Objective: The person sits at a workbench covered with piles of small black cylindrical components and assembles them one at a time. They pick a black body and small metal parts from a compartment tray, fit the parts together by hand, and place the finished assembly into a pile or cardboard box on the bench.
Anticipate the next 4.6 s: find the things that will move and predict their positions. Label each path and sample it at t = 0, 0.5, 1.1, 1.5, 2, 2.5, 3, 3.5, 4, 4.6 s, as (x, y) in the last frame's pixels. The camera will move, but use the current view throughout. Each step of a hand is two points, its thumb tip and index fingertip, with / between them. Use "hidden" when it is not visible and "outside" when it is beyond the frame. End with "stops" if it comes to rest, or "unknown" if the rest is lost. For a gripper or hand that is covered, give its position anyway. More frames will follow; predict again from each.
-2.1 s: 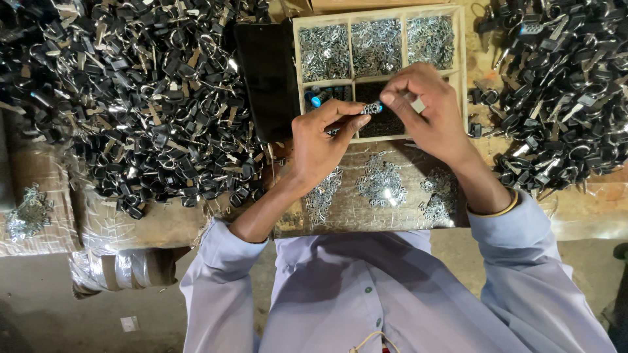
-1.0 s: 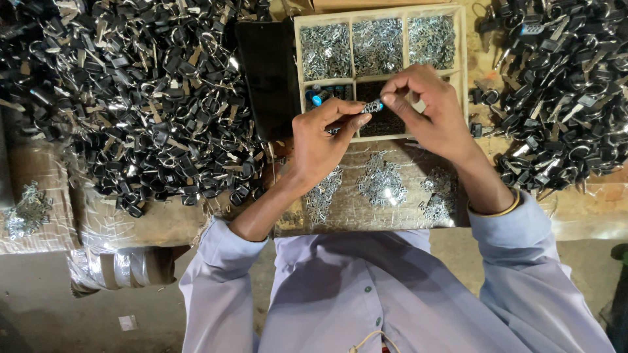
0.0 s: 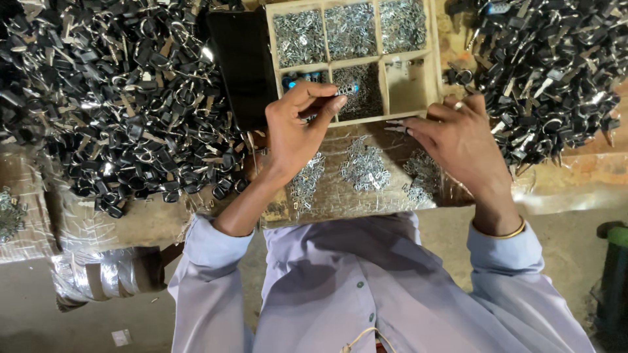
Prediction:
metal lock cylinder with blue cap: (347, 89) (332, 208) (343, 219) (345, 214) (349, 212) (329, 212) (322, 214) (344, 210) stops
left hand: (341, 100)/(335, 91) (327, 219)/(320, 208) (340, 229)/(334, 217) (343, 223)/(336, 211) (344, 223)/(341, 212) (327, 222)/(322, 212) (323, 225)/(315, 215) (345, 222)/(338, 211) stops
right hand: (411, 136)/(409, 126) (389, 224)/(394, 199) (393, 222)/(390, 211) (380, 215)/(379, 209) (359, 219)/(364, 198) (343, 204)/(337, 190) (350, 224)/(343, 210) (364, 210)/(363, 206) (358, 213)/(360, 203) (365, 224)/(368, 201)

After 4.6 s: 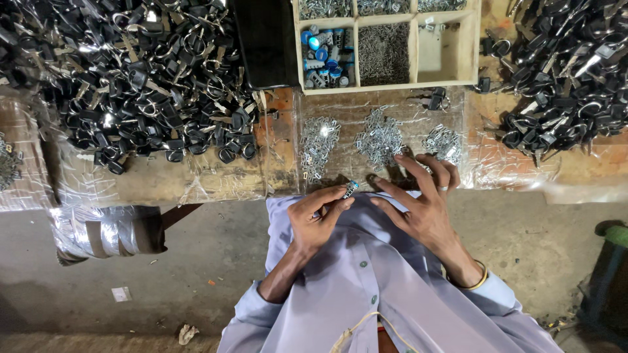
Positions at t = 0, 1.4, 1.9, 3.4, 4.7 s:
metal lock cylinder with blue cap: (350, 189) (359, 189) (355, 191) (368, 192) (359, 193)
left hand: (348, 201)/(343, 190) (351, 200)/(350, 190) (351, 202)/(347, 190) (365, 204)/(359, 190) (357, 205)/(350, 192)
right hand: (373, 202)/(379, 178) (365, 198)/(374, 189) (378, 201)/(377, 197) (395, 204)/(397, 199) (400, 199)/(409, 185)

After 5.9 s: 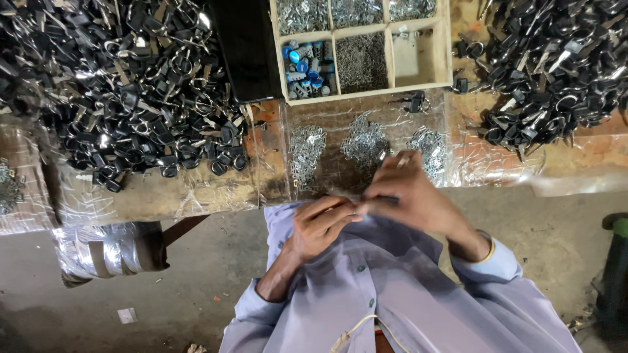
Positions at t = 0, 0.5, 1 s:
metal lock cylinder with blue cap: (355, 208) (348, 195) (347, 193)
black-headed keys on a ring: (415, 101) (453, 130) (395, 180)
left hand: (353, 216)/(354, 204) (345, 198)/(345, 187) (345, 197)/(345, 186)
right hand: (365, 203)/(368, 196) (438, 140)/(452, 127) (381, 187)/(381, 172)

